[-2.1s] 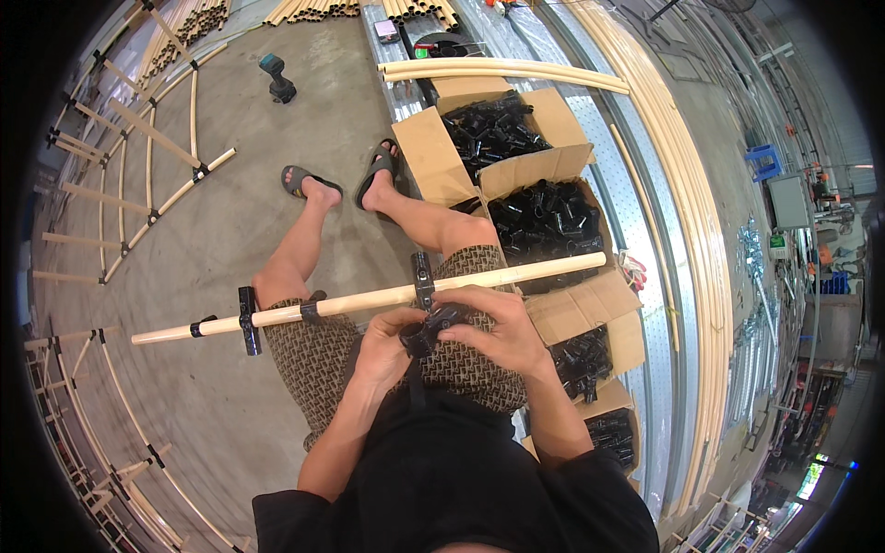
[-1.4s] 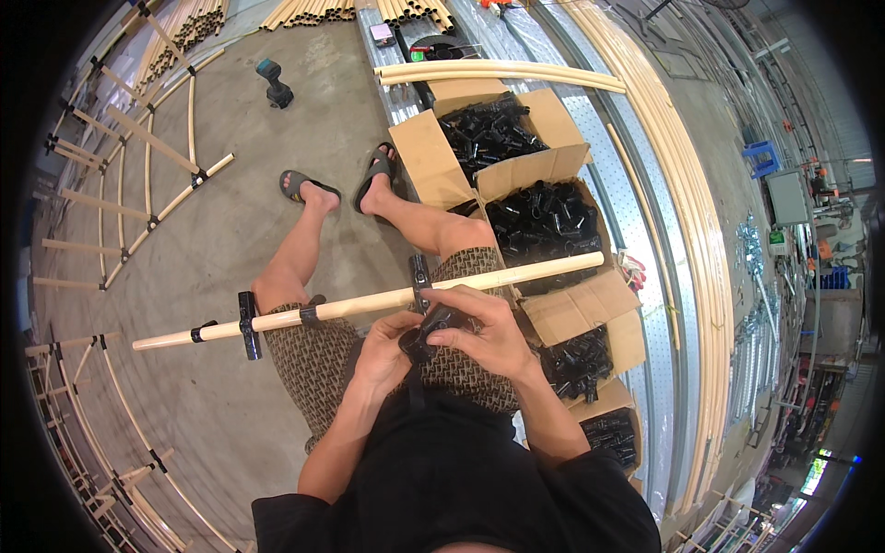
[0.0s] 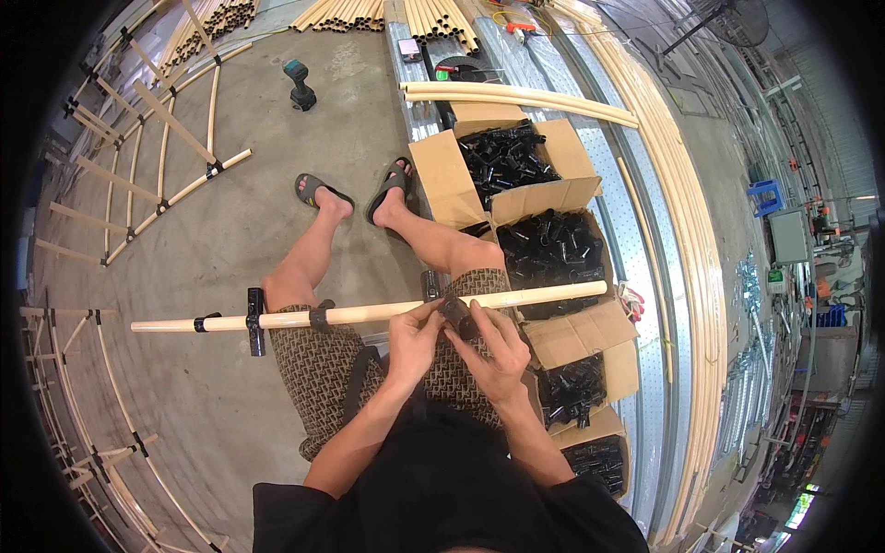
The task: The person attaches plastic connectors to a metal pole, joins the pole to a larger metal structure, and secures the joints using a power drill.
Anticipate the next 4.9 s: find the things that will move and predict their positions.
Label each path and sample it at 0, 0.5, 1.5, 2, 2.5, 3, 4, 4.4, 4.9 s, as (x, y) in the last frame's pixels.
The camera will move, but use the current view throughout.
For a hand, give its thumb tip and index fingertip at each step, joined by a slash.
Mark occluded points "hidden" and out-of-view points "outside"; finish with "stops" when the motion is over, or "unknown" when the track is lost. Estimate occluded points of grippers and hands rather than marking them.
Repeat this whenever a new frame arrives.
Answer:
black plastic connector: (456, 315) (455, 313) (634, 292) (612, 281) (599, 282) (585, 279) (580, 287) (580, 284) (546, 282)
left hand: (439, 313)/(444, 298) (437, 309)/(443, 298) (422, 282)/(419, 270) (411, 302)/(399, 308) (423, 321)/(414, 304) (418, 325)/(409, 304) (420, 330)/(420, 316) (422, 330)/(420, 308) (422, 326)/(421, 303)
right hand: (455, 333)/(475, 302) (452, 326)/(471, 301) (632, 288)/(641, 289) (603, 277)/(618, 276) (588, 277)/(601, 275) (573, 274)/(588, 273) (569, 285)/(585, 284) (569, 280)/(585, 283) (537, 280)/(552, 282)

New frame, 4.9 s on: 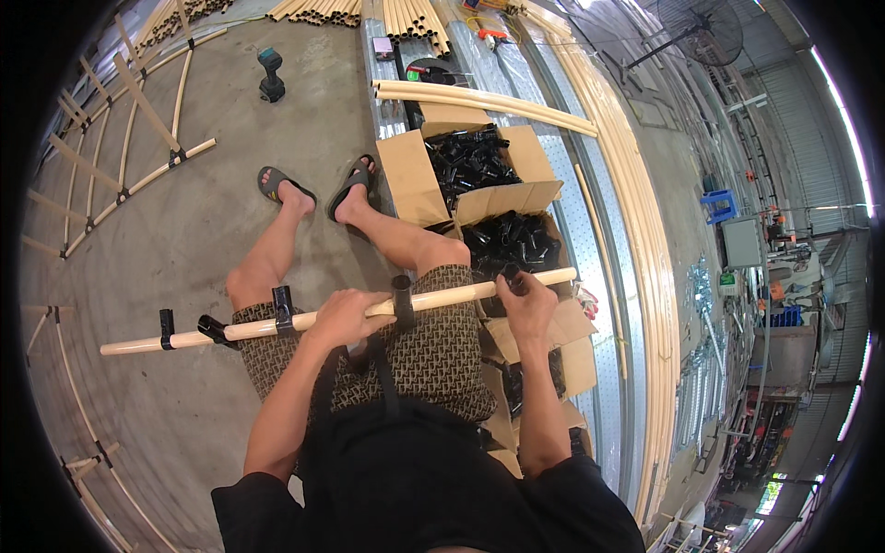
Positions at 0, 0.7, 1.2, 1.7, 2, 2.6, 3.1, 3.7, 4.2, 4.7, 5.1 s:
black plastic connector: (512, 279) (491, 271) (484, 266) (486, 271) (487, 273) (487, 267) (481, 262) (477, 265) stops
right hand: (503, 278)/(517, 280) (483, 273)/(501, 273) (473, 268)/(490, 273) (475, 272)/(491, 274) (477, 274)/(490, 274) (477, 268)/(492, 268) (471, 261)/(491, 266) (467, 256)/(489, 256) (465, 256)/(490, 258) (463, 255)/(488, 259) (468, 252)/(476, 246)

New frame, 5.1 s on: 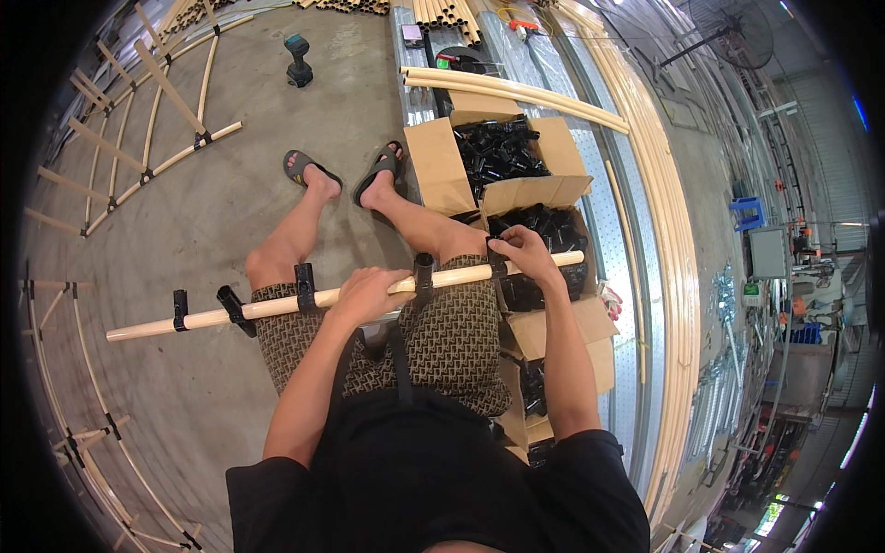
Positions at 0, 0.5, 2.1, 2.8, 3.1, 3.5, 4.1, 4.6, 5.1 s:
left hand: (411, 296)/(409, 276) (409, 298)/(407, 275) (409, 297)/(408, 276) (412, 277)/(407, 249) (494, 243)/(482, 233) (502, 257)/(492, 253) stops
right hand: (493, 243)/(501, 237) (486, 250)/(498, 243) (489, 249)/(503, 245) (496, 251)/(497, 237) (503, 257)/(501, 240) (507, 263)/(503, 245) (492, 280)/(500, 279) stops

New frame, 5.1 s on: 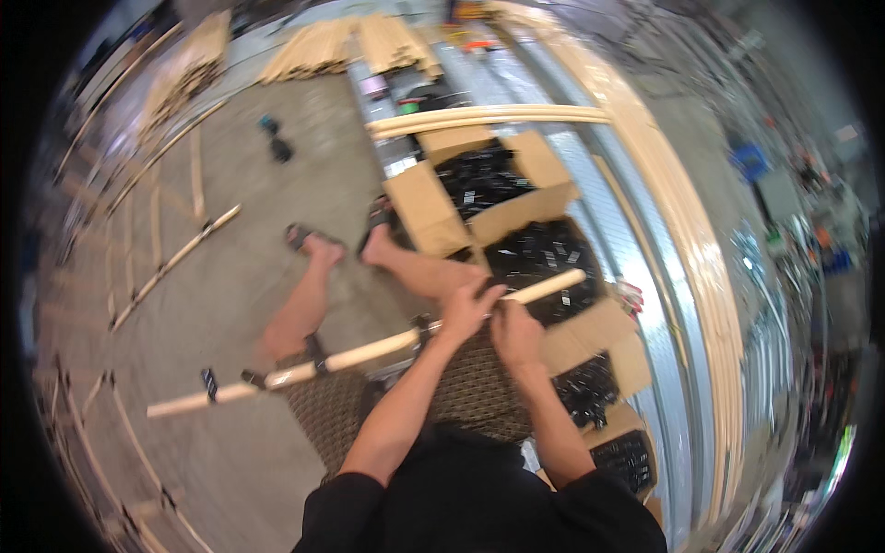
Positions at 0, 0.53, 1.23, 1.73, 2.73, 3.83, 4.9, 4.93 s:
long beige pole: (373, 350) (382, 349) (371, 350) (364, 350) (360, 329) (363, 341) stops
black plastic connector: (491, 292) (499, 292) (489, 291) (478, 290) (462, 276) (481, 288) stops
long black plastic connector: hidden hidden hidden hidden hidden (603, 363) (589, 282) (584, 278)
left hand: (500, 289)/(493, 284) (508, 288)/(494, 274) (501, 290)/(495, 282) (486, 292)/(483, 281) (467, 276)/(461, 263) (485, 282)/(478, 269) stops
right hand: (496, 311)/(502, 310) (504, 303)/(513, 302) (497, 310)/(503, 306) (482, 303)/(478, 310) (609, 455)/(605, 454) (623, 360)/(607, 361) (589, 273)/(587, 282) (588, 271)/(586, 280)

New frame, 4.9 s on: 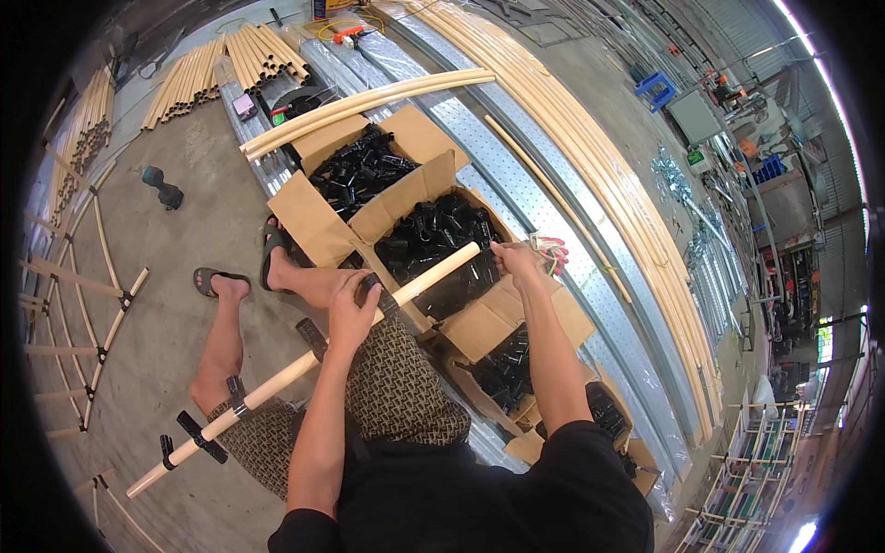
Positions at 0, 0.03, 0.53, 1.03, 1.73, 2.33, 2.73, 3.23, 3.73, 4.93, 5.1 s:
long beige pole: (281, 379) (281, 379) (285, 379) (283, 380) (276, 382) (251, 371) (215, 345) (183, 315) (167, 298) stops
black plastic connector: (378, 293) (376, 292) (377, 293) (375, 295) (367, 293) (341, 271) (257, 195) stops
long black plastic connector: (495, 250) (490, 248) (481, 246) (452, 265) (423, 276) (367, 266) (311, 213) stops
black plastic corner connector: hidden hidden hidden hidden hidden hidden hidden hidden hidden (279, 187) (173, 220)
left hand: (377, 288)/(369, 275) (377, 288)/(369, 275) (379, 286)/(370, 274) (380, 286)/(371, 276) (374, 287)/(366, 276) (337, 269)/(327, 252) (161, 332)/(158, 327) (150, 320)/(150, 318) (135, 298)/(134, 298) (159, 258)/(152, 228) (174, 255)/(157, 206)
right hand: (491, 242)/(492, 252) (490, 241)/(491, 250) (476, 241)/(484, 239) (440, 265)/(459, 249) (418, 278)/(435, 257) (364, 273)/(376, 247) (402, 182)/(400, 189) (352, 221)/(354, 221) (370, 238)/(374, 236) (282, 217)/(290, 187) (191, 264)/(161, 237)

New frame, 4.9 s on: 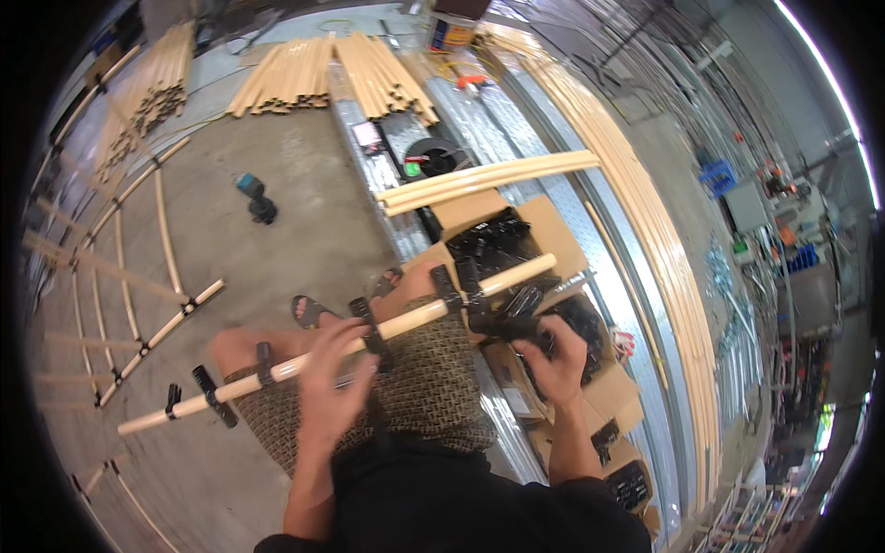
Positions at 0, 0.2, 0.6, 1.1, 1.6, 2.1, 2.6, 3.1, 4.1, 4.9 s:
long beige pole: (321, 357) (321, 357) (321, 357) (338, 356) (367, 351) (377, 354) (375, 352) (367, 350) (218, 386) (182, 418)
black plastic connector: (445, 288) (445, 288) (445, 288) (470, 298) (448, 308) (456, 308) (454, 304) (447, 305) (300, 305) (223, 362)
long black plastic connector: (472, 292) (472, 292) (472, 292) (484, 312) (503, 314) (508, 312) (507, 309) (501, 307) (317, 316) (230, 371)
black plastic corner connector: (512, 317) (423, 345) (360, 362) (154, 447) (128, 451) (104, 419) (108, 424) (109, 410) hidden hidden
left hand: (371, 361)/(360, 327) (417, 376)/(401, 327) (370, 388)/(348, 343) (171, 451)/(164, 442) (122, 446)/(128, 449) (103, 421)/(106, 417) (106, 428)/(108, 423) (113, 408)/(106, 411) (154, 462)/(140, 457) (137, 472)/(135, 478)
right hand: (514, 346)/(527, 324) (438, 388)/(421, 369) (371, 397)/(352, 374) (353, 367)/(342, 333) (365, 369)/(366, 344) (375, 369)/(377, 348) (373, 372)/(373, 349) (362, 370)/(367, 347) (213, 415)/(219, 393) (176, 443)/(174, 426)

